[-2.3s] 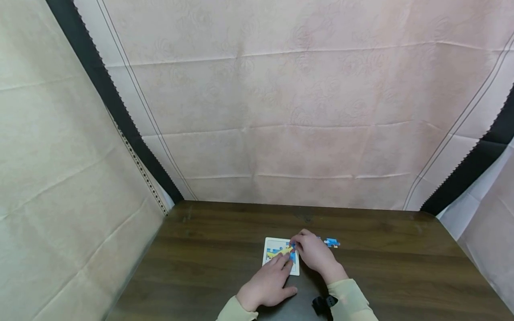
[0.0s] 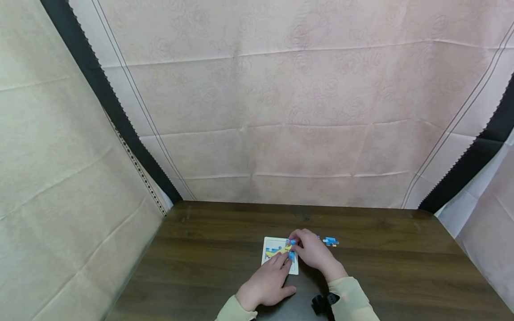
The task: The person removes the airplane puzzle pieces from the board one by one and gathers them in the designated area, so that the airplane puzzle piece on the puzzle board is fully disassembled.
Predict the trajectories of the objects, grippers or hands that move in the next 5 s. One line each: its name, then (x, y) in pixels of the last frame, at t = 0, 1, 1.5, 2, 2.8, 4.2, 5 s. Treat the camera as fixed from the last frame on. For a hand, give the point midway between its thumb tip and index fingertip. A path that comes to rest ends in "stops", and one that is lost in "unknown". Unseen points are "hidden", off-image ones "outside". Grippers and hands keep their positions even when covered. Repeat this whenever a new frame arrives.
blue and yellow corner puzzle piece: (290, 244) (290, 244) (290, 244) (291, 244) (293, 244) (326, 241) (348, 242)

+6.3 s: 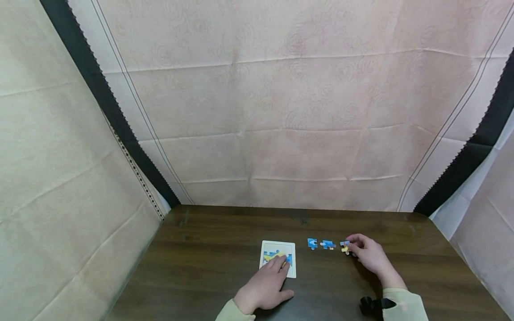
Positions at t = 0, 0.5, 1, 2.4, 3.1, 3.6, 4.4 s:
right hand: (346, 243) (343, 246) (342, 247) (290, 252) (289, 256) (287, 253) (266, 253)

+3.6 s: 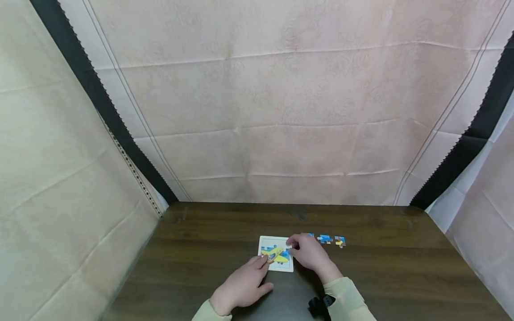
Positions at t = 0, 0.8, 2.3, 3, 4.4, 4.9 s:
blue and yellow edge puzzle piece: (266, 251) (266, 250) (266, 250) (267, 249) (297, 249) (309, 248)
right hand: (285, 249) (264, 249) (264, 248) (264, 248) (295, 246) (309, 244)

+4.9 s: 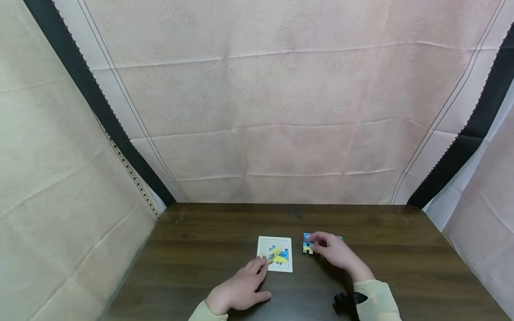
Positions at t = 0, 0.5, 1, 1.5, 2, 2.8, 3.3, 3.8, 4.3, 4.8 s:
right hand: (308, 244) (312, 247) (311, 249) (310, 254) (310, 254) (311, 254) (305, 247) (277, 255) (278, 253) (274, 247)

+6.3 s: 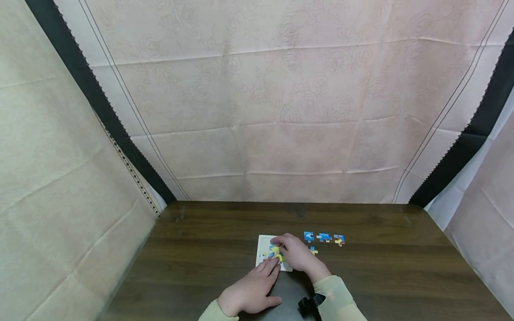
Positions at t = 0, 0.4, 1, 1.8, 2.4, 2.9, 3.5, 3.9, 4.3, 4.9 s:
mostly yellow puzzle piece: (275, 250) (275, 250) (275, 249) (274, 249) (275, 248) (277, 246) (293, 247) (306, 248) (321, 250) (326, 253)
right hand: (273, 246) (273, 246) (273, 247) (272, 247) (273, 245) (275, 243) (292, 244) (306, 242) (320, 244) (325, 248)

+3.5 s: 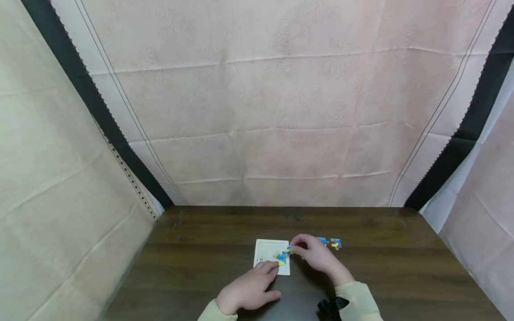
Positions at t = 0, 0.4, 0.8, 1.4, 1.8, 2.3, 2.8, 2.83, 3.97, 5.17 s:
mostly yellow puzzle piece: (290, 251) (303, 252) (318, 253) (323, 256) stops
right hand: (289, 247) (303, 245) (316, 247) (322, 251) (323, 250) (324, 251) (322, 250) (322, 251) (320, 256) (320, 255)

